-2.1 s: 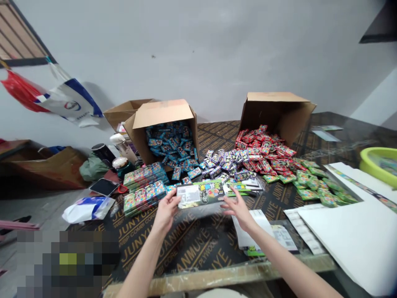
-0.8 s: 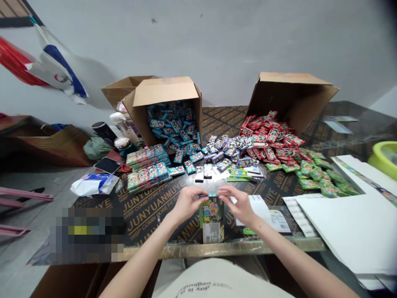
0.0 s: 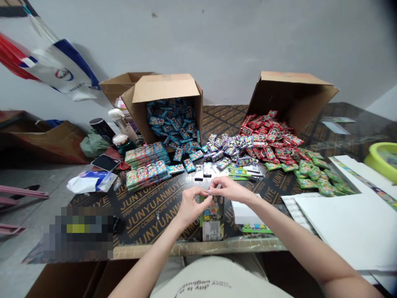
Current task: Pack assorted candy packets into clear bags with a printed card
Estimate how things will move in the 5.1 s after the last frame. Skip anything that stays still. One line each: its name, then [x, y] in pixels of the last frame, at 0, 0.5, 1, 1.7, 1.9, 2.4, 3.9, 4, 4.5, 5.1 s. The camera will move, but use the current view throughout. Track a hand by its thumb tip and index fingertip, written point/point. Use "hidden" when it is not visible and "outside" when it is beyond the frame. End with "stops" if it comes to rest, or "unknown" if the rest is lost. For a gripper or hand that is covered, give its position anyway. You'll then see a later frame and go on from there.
clear bag of candy with printed card: [212, 217] [210, 215] [142, 173] stops
clear bag with printed card: hidden hidden hidden hidden [242, 170] [242, 171] [206, 214] [208, 218] [208, 217] [210, 208]
left hand: [211, 198]/[210, 200] [210, 204]/[207, 197] [160, 176]/[157, 164] [178, 205]/[178, 194] [181, 204]/[180, 192] [182, 202]/[178, 193] [214, 211]/[219, 198] [213, 213]/[217, 193] [214, 207]/[218, 199] [209, 199]/[205, 211]
right hand: [208, 192]/[213, 195] [219, 181]/[221, 175] [247, 186]/[245, 182] [269, 186]/[276, 178] [254, 178]/[259, 169] [247, 175]/[244, 175] [217, 209]/[215, 196] [216, 210]/[215, 200] [215, 205]/[210, 187] [215, 188]/[214, 189]

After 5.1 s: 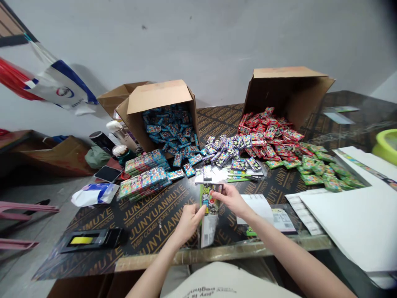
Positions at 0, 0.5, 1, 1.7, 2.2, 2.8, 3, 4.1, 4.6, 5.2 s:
clear bag with printed card: [210, 214] [209, 201] [218, 218] [218, 222] [217, 224] [197, 207] [193, 220] [182, 219] [188, 217] [185, 211]
purple candy packet: [199, 175] [199, 175] [199, 175] [199, 175] [199, 175] [199, 175] [199, 175] [212, 197] [216, 211] [222, 191]
left hand: [207, 206]/[205, 219] [206, 204]/[207, 202] [213, 201]/[215, 196] [213, 204]/[213, 202] [216, 212]/[216, 211] [178, 198]/[176, 197] [189, 218]/[183, 200] [208, 213]/[204, 200] [201, 227]/[201, 197] [199, 211]/[196, 185]
right hand: [212, 194]/[212, 194] [213, 209]/[211, 203] [227, 187]/[221, 189] [224, 200]/[222, 197] [228, 207]/[222, 205] [214, 202]/[208, 200] [202, 201]/[200, 198] [215, 209]/[211, 187] [220, 224]/[213, 197] [224, 201]/[224, 182]

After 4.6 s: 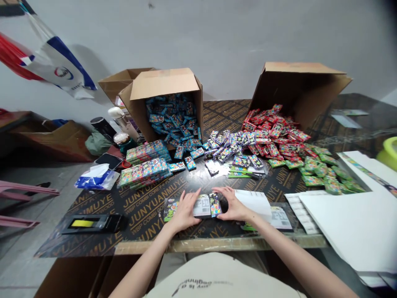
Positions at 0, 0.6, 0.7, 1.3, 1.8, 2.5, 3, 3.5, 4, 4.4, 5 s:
clear bag with printed card: [188, 208] [185, 202] [183, 203] [183, 203] [184, 204] [186, 201] [187, 201] [195, 200] [190, 201] stops
purple candy packet: [215, 204] [222, 185] [222, 182] [219, 187] [224, 189] [221, 189] [213, 198] [218, 196] hidden hidden hidden
blue candy packet: [190, 163] [190, 163] [189, 162] [209, 189] [215, 193] hidden hidden hidden hidden hidden hidden
red candy packet: hidden hidden hidden hidden hidden hidden hidden hidden hidden [262, 147] [213, 183]
left hand: [199, 218]/[201, 190] [198, 203]/[197, 178] [196, 184]/[193, 165] [212, 202]/[210, 170] [196, 216]/[199, 184] [201, 213]/[196, 182] [199, 211]/[197, 179] [202, 211]/[202, 179] [199, 207]/[200, 182] [199, 206]/[200, 184] [210, 177]/[206, 173]
right hand: [219, 217]/[213, 190] [224, 195]/[225, 176] [224, 191]/[227, 174] [213, 204]/[214, 175] [217, 206]/[215, 182] [215, 199]/[217, 178] [219, 207]/[210, 184] [219, 209]/[214, 180] [255, 154]/[266, 144] [255, 153]/[265, 140] [218, 194]/[219, 178]

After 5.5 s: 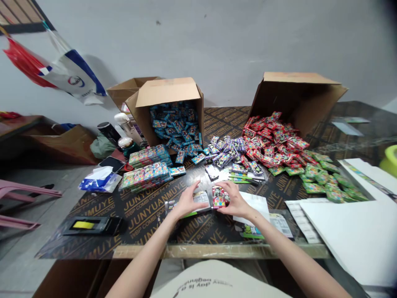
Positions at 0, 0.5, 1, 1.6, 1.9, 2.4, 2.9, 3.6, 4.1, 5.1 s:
clear bag with printed card: [189, 205] [186, 210] [189, 205] [194, 200] [203, 202] [188, 206] [182, 210] [183, 211] [178, 213] [181, 217]
red candy packet: [217, 197] [213, 210] [218, 198] [207, 183] hidden hidden hidden hidden hidden hidden
green candy packet: hidden hidden hidden hidden hidden hidden hidden [282, 180] [228, 187] [207, 216]
left hand: [207, 208]/[202, 184] [215, 206]/[210, 191] [206, 213]/[201, 188] [204, 208]/[195, 180] [209, 211]/[205, 185] [197, 213]/[202, 190] [185, 221]/[193, 200] [205, 209]/[206, 199] [222, 189]/[226, 190] [190, 232]/[196, 198]
right hand: [218, 210]/[215, 186] [211, 217]/[202, 195] [218, 210]/[220, 184] [217, 194]/[225, 174] [216, 190]/[218, 182] [247, 180]/[250, 173] [277, 176]/[278, 170] [276, 180]/[278, 172] [241, 189]/[238, 183] [210, 230]/[203, 202]

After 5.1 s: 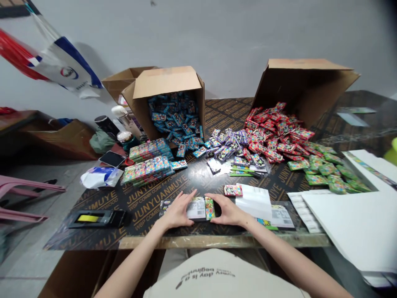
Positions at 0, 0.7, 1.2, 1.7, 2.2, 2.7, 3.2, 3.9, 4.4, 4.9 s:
clear bag with printed card: [184, 209] [216, 208] [219, 208] [220, 209] [220, 209] [219, 208] [218, 209] [202, 208] stops
left hand: [193, 223]/[198, 191] [205, 182]/[207, 185] [215, 182]/[212, 182] [218, 187]/[214, 189] [217, 186]/[224, 185] [217, 186]/[221, 186] [215, 187]/[215, 190] [219, 192]/[225, 193] unknown
right hand: [213, 222]/[206, 195] [220, 177]/[222, 171] [225, 181]/[222, 181] [229, 182]/[223, 185] [256, 187]/[254, 187] [251, 182]/[250, 185] [216, 184]/[221, 186] [261, 185]/[260, 185] [257, 191]/[259, 193] [258, 192]/[259, 194]

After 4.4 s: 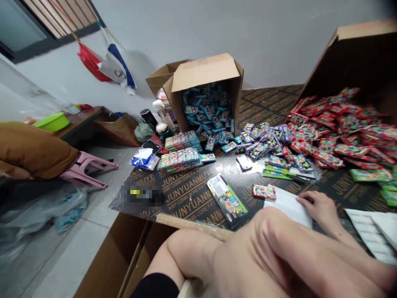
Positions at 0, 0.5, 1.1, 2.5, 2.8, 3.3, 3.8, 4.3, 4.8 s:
clear bag with printed card: [226, 199] [226, 199] [232, 196] [253, 213] [253, 213] [252, 212] [179, 149] stops
clear bag with printed card: hidden hidden hidden hidden hidden [292, 170] [292, 170] [287, 166] [255, 183]
right hand: [297, 198]/[299, 200] [298, 199]/[300, 201] [295, 189]/[299, 180] [275, 183]/[275, 180] [252, 188]/[258, 192] [253, 183]/[253, 176] [276, 180]/[276, 173] [278, 170]/[272, 168] [254, 176]/[244, 172]

